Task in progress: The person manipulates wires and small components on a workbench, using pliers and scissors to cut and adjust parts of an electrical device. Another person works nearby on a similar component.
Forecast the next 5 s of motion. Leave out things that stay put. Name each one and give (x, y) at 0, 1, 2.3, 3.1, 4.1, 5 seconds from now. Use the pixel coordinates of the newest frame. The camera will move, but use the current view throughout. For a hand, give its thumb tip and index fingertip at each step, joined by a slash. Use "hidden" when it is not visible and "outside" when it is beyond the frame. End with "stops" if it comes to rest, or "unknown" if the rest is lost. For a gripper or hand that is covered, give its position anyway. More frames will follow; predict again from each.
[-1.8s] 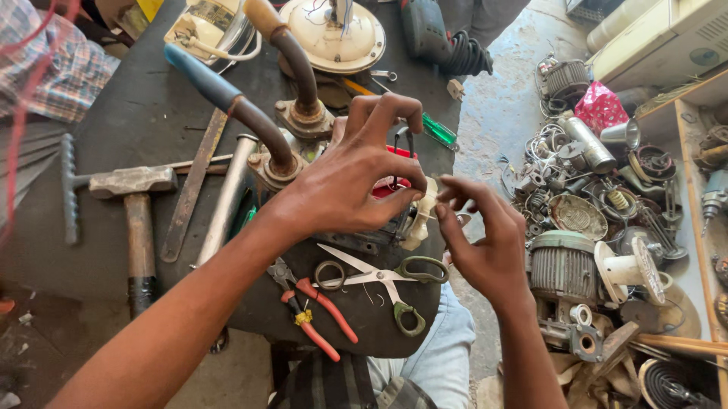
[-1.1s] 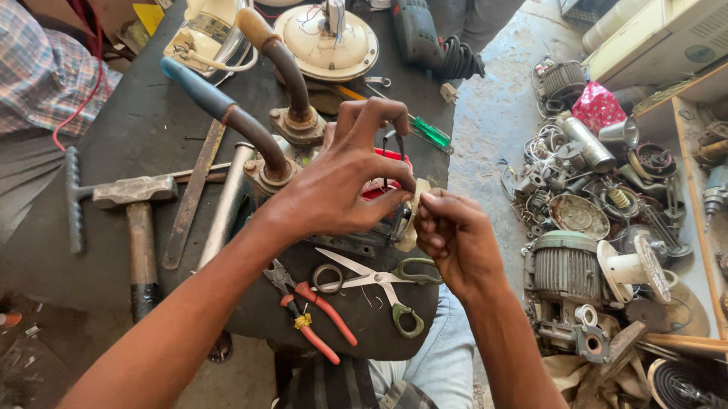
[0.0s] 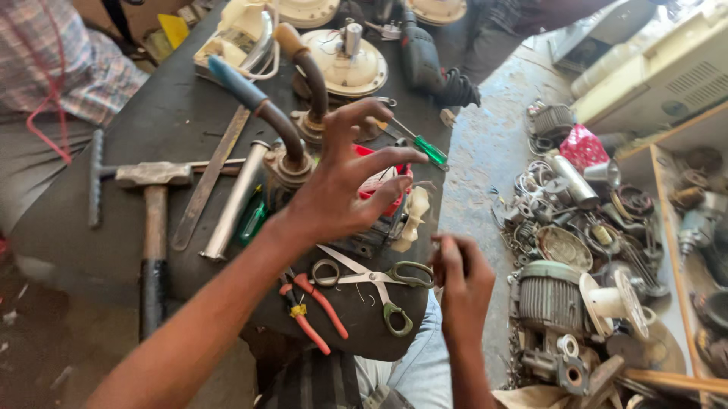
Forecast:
red test lead cable: hidden outside (236, 387) (266, 371) (262, 373) (270, 360)
left hand: (404, 183)/(412, 165) outside/(155, 397) (315, 341)/(312, 345) (344, 323)/(337, 326) (343, 322)/(336, 323) (353, 321)/(345, 321)
right hand: (449, 243)/(433, 242) outside/(256, 395) (364, 374)/(364, 355) (386, 379)/(391, 364) (396, 391)/(399, 373) (401, 383)/(401, 370)

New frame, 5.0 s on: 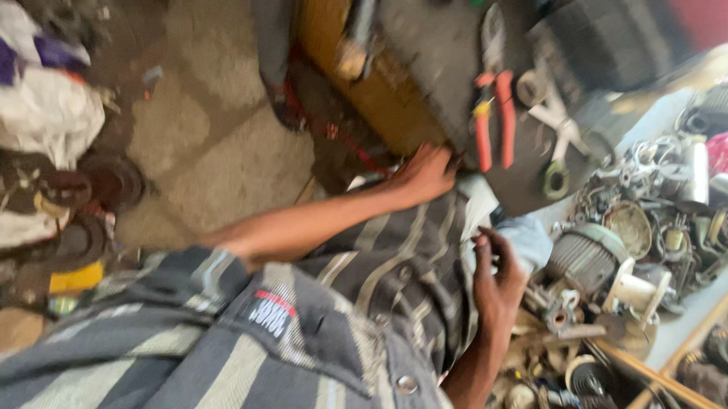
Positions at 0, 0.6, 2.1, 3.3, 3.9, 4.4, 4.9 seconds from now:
left hand: (463, 165)/(450, 162) (422, 166)/(422, 149) outside (697, 46)/outside outside (726, 43)/outside (722, 42)/outside
right hand: (483, 238)/(484, 229) (472, 232)/(474, 223) outside (712, 76)/outside outside (700, 80)/(710, 67) (721, 64)/outside

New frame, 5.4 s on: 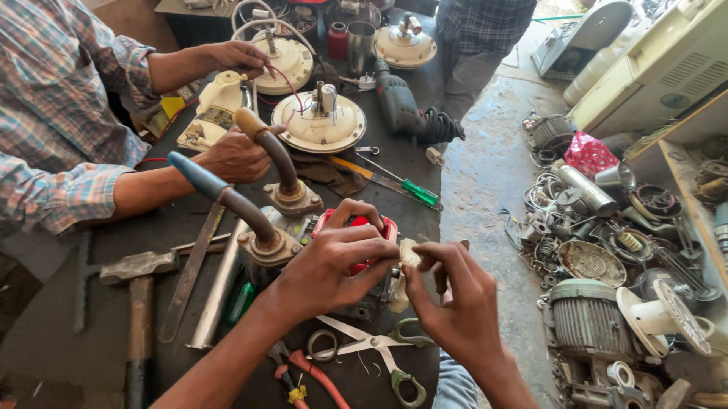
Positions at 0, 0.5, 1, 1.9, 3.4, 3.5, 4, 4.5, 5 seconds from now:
green-handled scissors: (380, 342) (380, 342) (380, 342) (380, 342) (438, 321) (427, 306) (424, 291) stops
left hand: (391, 266)/(395, 254) (391, 265)/(394, 252) (393, 267)/(397, 254) (393, 263)/(393, 249) (390, 248)/(389, 236) (390, 249)/(387, 236) (391, 239)/(394, 231) (404, 246)/(402, 233) (401, 255)/(404, 240)
right hand: (412, 273)/(419, 260) (405, 269)/(412, 266) (413, 276)/(418, 259) (434, 286)/(428, 283) (420, 372)/(448, 342) (409, 355)/(436, 326) (415, 338)/(427, 315) (416, 337)/(424, 314) (414, 337)/(424, 309)

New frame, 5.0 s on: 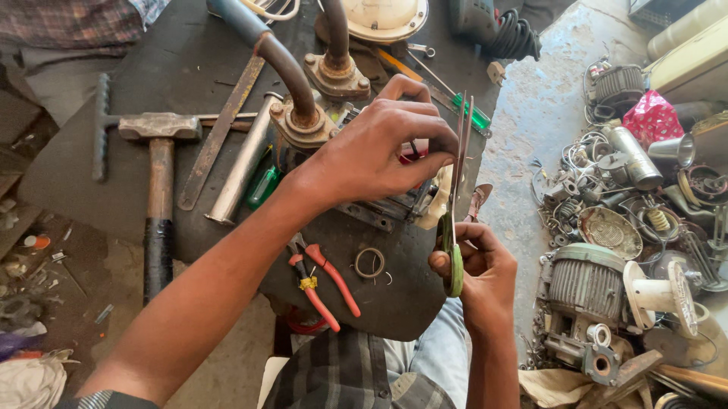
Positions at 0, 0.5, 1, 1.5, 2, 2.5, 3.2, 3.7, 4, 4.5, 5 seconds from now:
green-handled scissors: (453, 207) (452, 208) (453, 209) (454, 208) (446, 223) (427, 293) (401, 252) stops
red-handled pliers: (309, 266) (309, 266) (309, 266) (309, 266) (309, 266) (309, 266) (304, 281) (428, 299) (489, 224) (463, 210) (462, 208)
left hand: (446, 165)/(452, 150) (446, 168)/(448, 156) (441, 168)/(442, 158) (438, 170)/(438, 160) (438, 169)/(441, 157) (356, 176)/(358, 167) (301, 320)/(298, 329) (389, 377)/(382, 355) (443, 170)/(440, 144) (439, 150)/(435, 141) (434, 153)/(433, 146)
right hand: (432, 255)/(446, 233) (428, 255)/(448, 232) (429, 261)/(451, 233) (434, 259)/(455, 233) (434, 279)/(444, 245) (442, 337)/(453, 304) (344, 330)/(346, 294) (409, 304)/(411, 270) (472, 249)/(484, 240) (466, 232)/(455, 211) (461, 233)/(464, 229)

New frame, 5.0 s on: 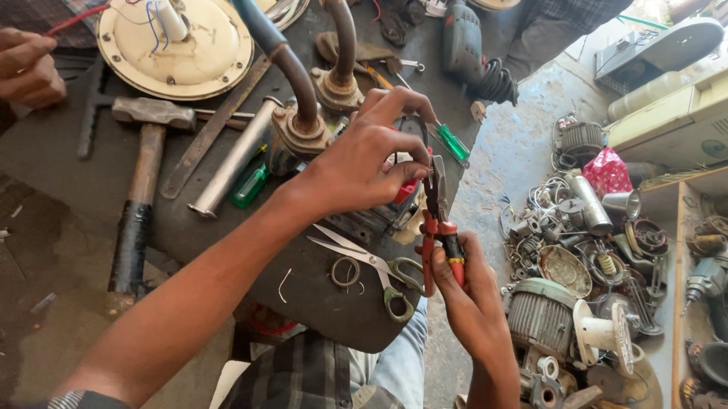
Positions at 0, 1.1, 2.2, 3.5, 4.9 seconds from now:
red-handled pliers: (439, 227) (452, 216) (441, 218) (438, 220) (438, 238)
right hand: (436, 250)/(439, 247) (451, 235)/(445, 222) (440, 237)/(435, 228) (446, 236)/(437, 225) (443, 257)/(432, 247)

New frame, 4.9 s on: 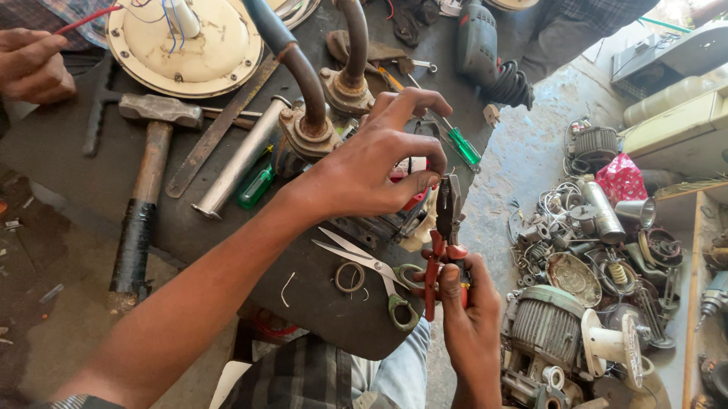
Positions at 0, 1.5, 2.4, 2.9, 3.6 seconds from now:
red-handled pliers: (446, 247) (454, 260) (351, 269) (289, 274) (289, 274)
left hand: (431, 185)/(431, 176) (430, 185)/(430, 175) (341, 218)/(349, 203) (392, 178)/(391, 167) (410, 388)/(402, 361)
right hand: (450, 265)/(440, 254) (437, 284)/(434, 274) (277, 299)/(293, 266) (308, 318)/(323, 306) unknown

